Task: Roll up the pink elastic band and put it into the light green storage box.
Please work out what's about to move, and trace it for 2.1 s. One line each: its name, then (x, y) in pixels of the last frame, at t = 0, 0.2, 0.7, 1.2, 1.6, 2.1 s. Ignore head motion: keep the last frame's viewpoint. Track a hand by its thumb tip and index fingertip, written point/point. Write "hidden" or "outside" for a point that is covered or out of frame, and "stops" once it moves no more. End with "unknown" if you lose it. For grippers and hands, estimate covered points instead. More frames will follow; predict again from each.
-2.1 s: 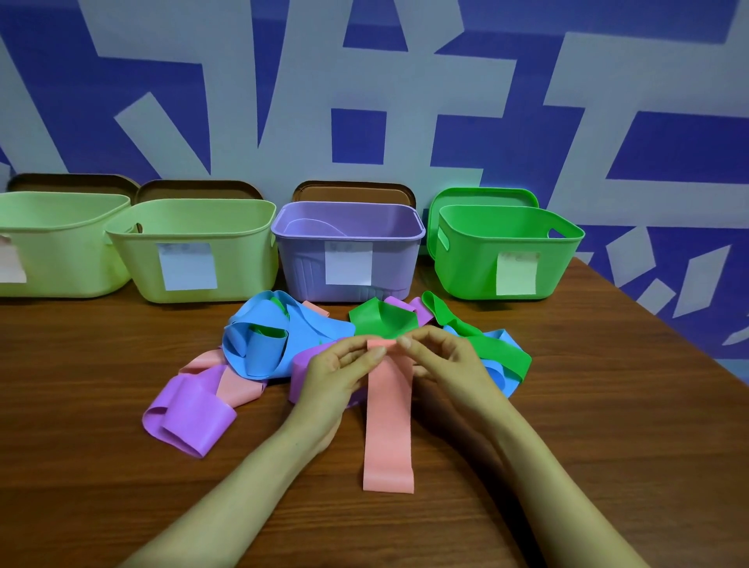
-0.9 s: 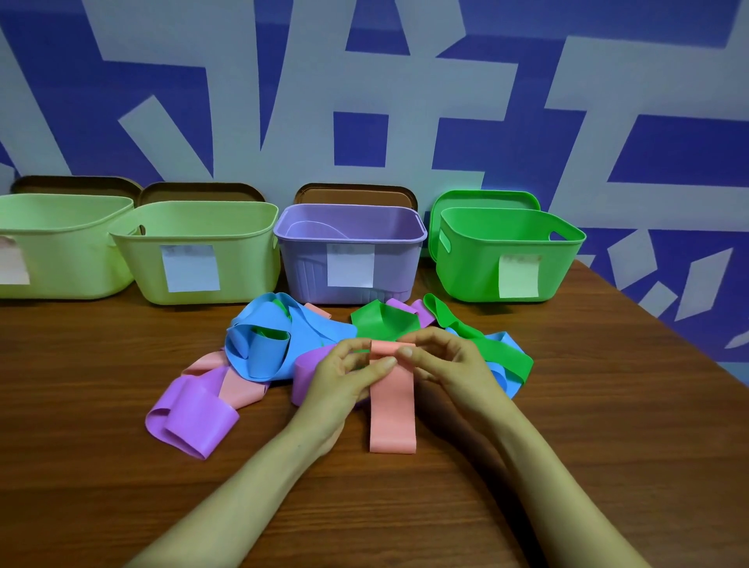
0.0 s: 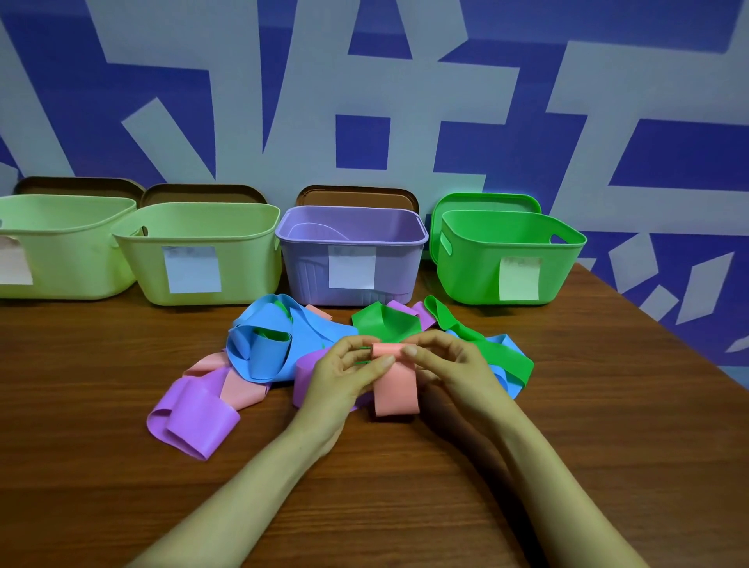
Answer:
pink elastic band: (396, 379) (395, 376) (392, 374) (394, 363) (392, 362) (392, 353)
right hand: (406, 350)/(401, 347) (400, 361)/(401, 343) (400, 363)/(401, 337) (403, 353)/(398, 344) (401, 370)/(397, 348) (400, 359)/(407, 340)

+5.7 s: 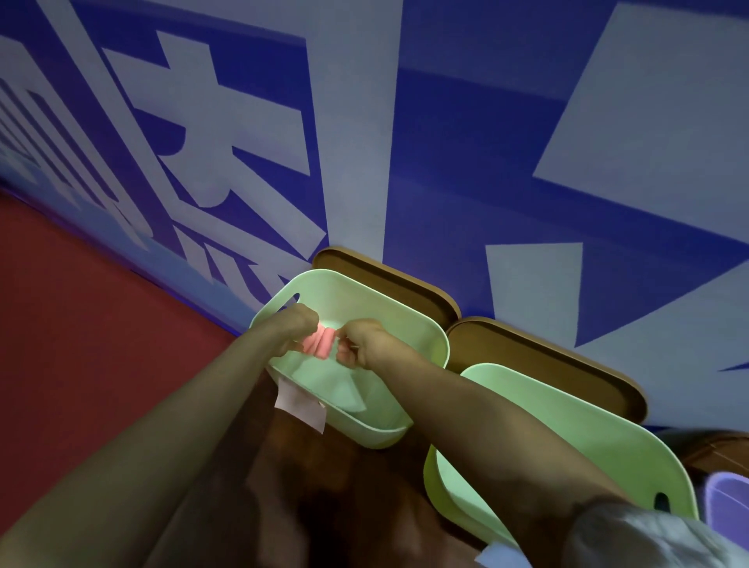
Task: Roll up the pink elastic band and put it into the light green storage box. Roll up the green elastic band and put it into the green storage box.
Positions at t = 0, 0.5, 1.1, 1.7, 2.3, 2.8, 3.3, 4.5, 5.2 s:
left hand: (310, 325)/(313, 326) (501, 378)/(507, 356) outside outside outside outside outside outside unknown
right hand: (344, 341)/(340, 339) (597, 366)/(594, 359) outside outside outside outside outside outside outside

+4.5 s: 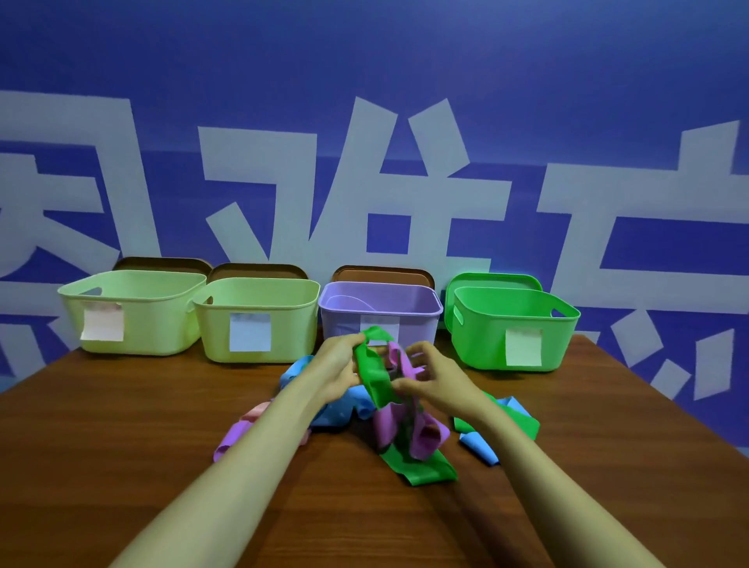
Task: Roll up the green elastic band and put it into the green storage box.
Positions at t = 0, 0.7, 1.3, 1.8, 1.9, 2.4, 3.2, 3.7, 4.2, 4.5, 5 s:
green elastic band: (392, 404) (394, 354) (391, 336) (401, 361) (400, 359) (399, 370) (417, 317) (434, 338) (431, 341) (427, 337) (430, 364)
purple elastic band: (410, 416) (440, 407) (413, 458) stops
left hand: (366, 338)/(382, 341) (367, 280)/(374, 281) (397, 275)/(409, 261) (375, 298)/(384, 304) (381, 294)/(390, 286) (385, 320)/(377, 300) (419, 342)/(421, 329) (427, 277)/(435, 275) (437, 310)/(441, 311) (433, 344)/(436, 331) (428, 308)/(436, 299)
right hand: (394, 381)/(401, 360) (434, 363)/(431, 375) (414, 331)/(409, 312) (456, 347)/(443, 341) (448, 371)/(430, 346) (413, 343)/(411, 310) (446, 227)/(442, 222) (445, 233)/(440, 221) (436, 239)/(439, 233) (442, 240)/(443, 235) (444, 220)/(448, 213)

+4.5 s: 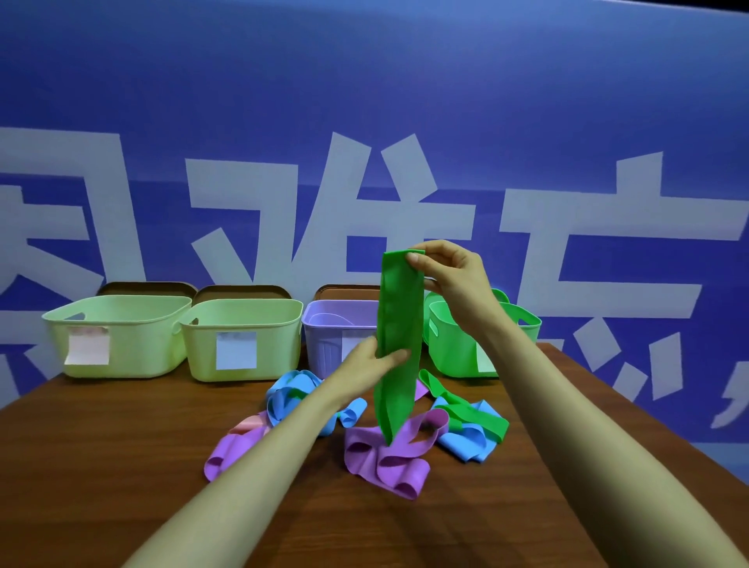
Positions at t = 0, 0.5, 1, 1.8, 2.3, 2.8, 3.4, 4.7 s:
green elastic band: (399, 342) (401, 361) (397, 442) (386, 534) (385, 515) (385, 510) stops
left hand: (407, 350)/(410, 339) (399, 316)/(406, 309) (398, 423)/(406, 409) (369, 416)/(367, 410) (375, 408)/(377, 403) (374, 415)/(377, 406) (375, 409)/(373, 403) (378, 416)/(372, 407)
right hand: (409, 258)/(410, 254) (409, 241)/(412, 235) (407, 296)/(413, 291) (380, 414)/(379, 405) (387, 412)/(382, 404) (393, 411)/(383, 407) (384, 405)/(380, 401) (385, 407)/(383, 410)

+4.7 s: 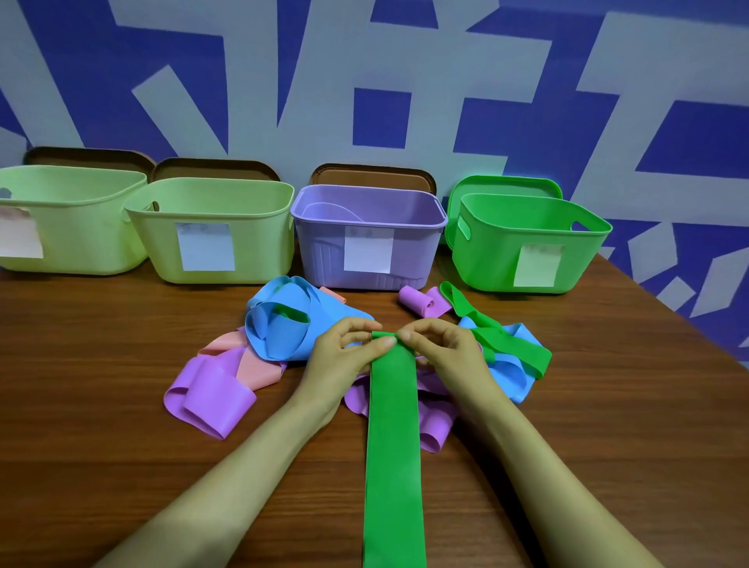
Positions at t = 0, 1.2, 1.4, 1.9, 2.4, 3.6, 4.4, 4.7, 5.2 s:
green elastic band: (394, 450) (394, 441) (393, 443) (390, 443) (390, 439) (389, 431) (387, 411) (390, 407) (387, 402)
left hand: (390, 343)/(382, 330) (397, 358)/(385, 340) (391, 354)/(382, 339) (386, 344)/(382, 337) (391, 337)/(385, 330) (389, 348)/(383, 332) (389, 351)/(378, 334) (384, 338)/(378, 333) (383, 345)/(377, 328)
right hand: (399, 333)/(397, 337) (401, 334)/(398, 336) (397, 346)/(396, 336) (392, 353)/(392, 336) (397, 345)/(398, 332) (399, 349)/(399, 332) (400, 342)/(400, 332) (399, 354)/(400, 338) (402, 334)/(397, 340)

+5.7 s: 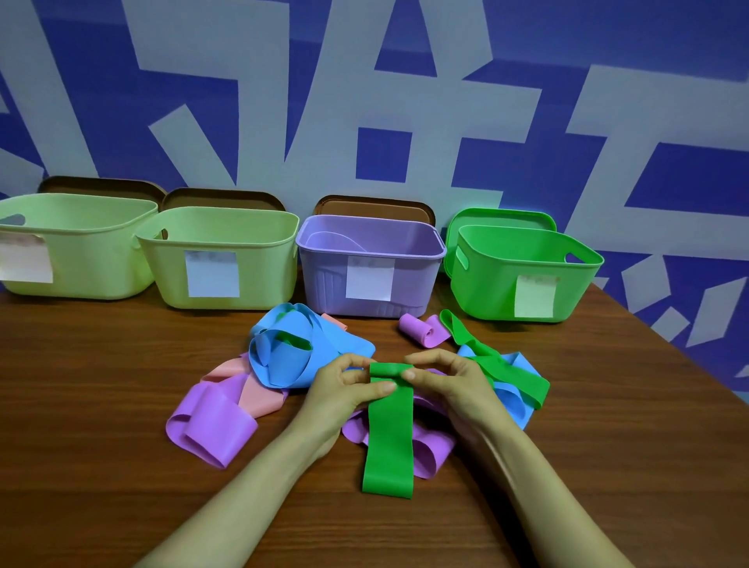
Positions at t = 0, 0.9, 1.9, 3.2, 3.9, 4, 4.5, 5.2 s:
green elastic band: (390, 427) (394, 406) (393, 394) (392, 379) (396, 379) (397, 378) (395, 368) (366, 321)
left hand: (395, 389)/(380, 366) (394, 386)/(384, 364) (392, 382)/(385, 353) (391, 382)/(383, 356) (387, 368)/(384, 365) (386, 370)/(383, 366) (391, 377)/(392, 362) (360, 324)/(365, 316)
right hand: (401, 380)/(405, 365) (401, 381)/(404, 364) (401, 368)/(400, 366) (401, 364)/(406, 375) (392, 394)/(397, 373) (391, 395)/(396, 371) (399, 369)/(409, 346) (373, 323)/(379, 307)

